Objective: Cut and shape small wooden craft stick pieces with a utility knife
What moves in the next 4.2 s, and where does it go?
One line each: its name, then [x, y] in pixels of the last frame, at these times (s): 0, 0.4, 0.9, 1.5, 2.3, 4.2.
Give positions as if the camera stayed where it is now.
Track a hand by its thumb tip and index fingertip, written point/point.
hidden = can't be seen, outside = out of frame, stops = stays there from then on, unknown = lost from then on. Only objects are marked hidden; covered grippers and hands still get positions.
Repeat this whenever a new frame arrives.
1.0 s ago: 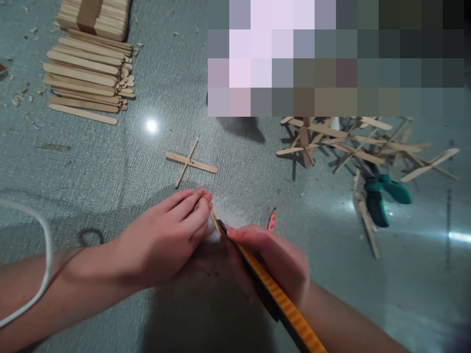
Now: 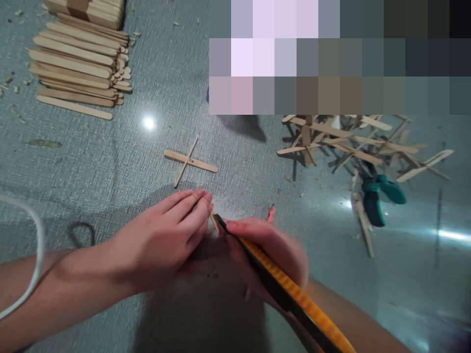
yellow and black utility knife: [286, 292] [279, 298] [269, 305] [274, 305] [282, 305] [265, 301]
left hand: [204, 259]/[209, 210] [204, 262]/[210, 210] [217, 263]/[212, 206] [207, 232]/[208, 214] [200, 197]/[202, 212] [202, 206]/[202, 218]
right hand: [230, 236]/[226, 236] [226, 239]/[223, 239] [227, 246]/[223, 249] unknown

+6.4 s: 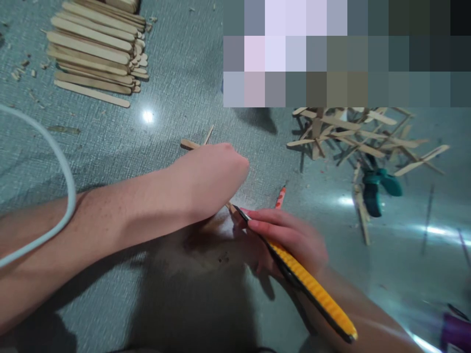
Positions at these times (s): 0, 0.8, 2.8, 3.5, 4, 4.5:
yellow and black utility knife: [294, 273] [278, 275] [263, 277] [255, 272] [260, 274] [266, 278]
wooden craft stick: [229, 206] [229, 205] hidden [240, 202] stops
right hand: [251, 234]/[237, 224] [242, 224]/[223, 218] [244, 234]/[230, 229] [239, 232]/[229, 231] [241, 232]/[231, 231] [242, 233]/[232, 234]

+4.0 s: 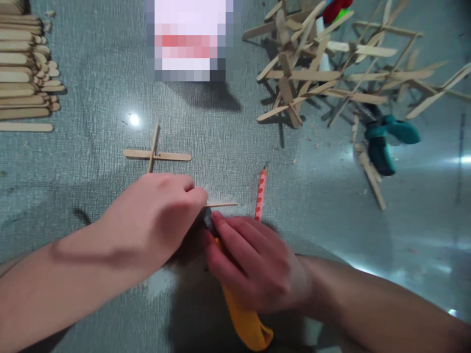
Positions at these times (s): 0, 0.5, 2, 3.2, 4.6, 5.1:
yellow and black utility knife: [235, 291] [243, 294] [298, 272] [334, 246] [288, 243] [277, 269]
wooden craft stick: [210, 206] [208, 208] [207, 205] hidden [199, 196] hidden
left hand: [189, 209]/[180, 223] [183, 208]/[180, 223] [187, 193]/[191, 210] [210, 216]/[205, 200] [174, 208]/[180, 208] [180, 212]/[189, 194]
right hand: [213, 244]/[205, 242] [213, 244]/[207, 245] [228, 229]/[218, 229] [244, 205]/[243, 206] [216, 205]/[206, 206] [207, 210]/[199, 211]

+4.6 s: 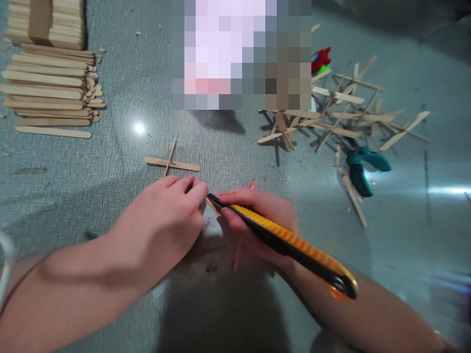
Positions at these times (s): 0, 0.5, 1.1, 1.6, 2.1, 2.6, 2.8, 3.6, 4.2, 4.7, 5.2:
yellow and black utility knife: [284, 242] [275, 263] [276, 266] [298, 257] [332, 245] [317, 252] [298, 254] [288, 251] [288, 252] [287, 257] [285, 263]
left hand: [187, 210]/[191, 211] [191, 213]/[198, 199] [191, 219]/[188, 220] [199, 217]/[188, 217] [214, 222]/[224, 196] [213, 206]/[209, 208] [205, 197]/[199, 206] [203, 192]/[202, 205] [204, 195]/[198, 208] [201, 205]/[191, 213] [191, 230]/[197, 213]
right hand: [224, 209]/[216, 208] [216, 213]/[210, 213] [219, 215]/[211, 216] [228, 210]/[227, 208] [261, 210]/[258, 203] [245, 220]/[240, 217] [232, 221]/[226, 221] [224, 223]/[220, 223] [225, 224]/[222, 222] unknown

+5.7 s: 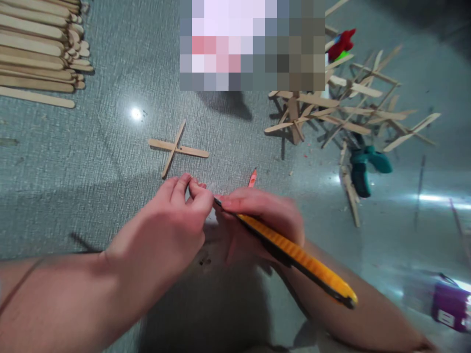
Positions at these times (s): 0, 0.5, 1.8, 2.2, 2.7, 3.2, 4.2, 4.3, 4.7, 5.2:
yellow and black utility knife: [287, 250] [283, 255] [279, 251] [276, 253] [274, 254] [257, 266] [256, 266] [254, 268] [260, 269] [266, 261]
left hand: [182, 218]/[194, 196] [183, 220]/[192, 200] [199, 183]/[197, 196] [197, 185]/[198, 196] [195, 184]/[195, 196] [194, 183]/[195, 194] [190, 181]/[195, 194] [190, 182]/[196, 193] [191, 183]/[193, 195] [194, 183]/[193, 196]
right hand: [226, 215]/[222, 215] [220, 218]/[217, 219] [222, 216]/[217, 214] [222, 217]/[214, 214] [221, 217]/[213, 213] [219, 225]/[204, 218] [224, 222]/[201, 215] [222, 224]/[198, 217] [229, 224]/[204, 216] unknown

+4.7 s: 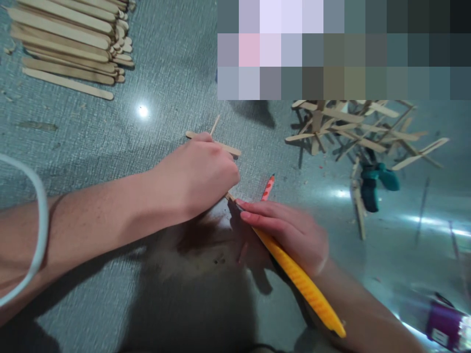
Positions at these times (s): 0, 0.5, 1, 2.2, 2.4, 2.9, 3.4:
yellow and black utility knife: [290, 269] [296, 261] [301, 254] [313, 266] [327, 260] [349, 270] [294, 268]

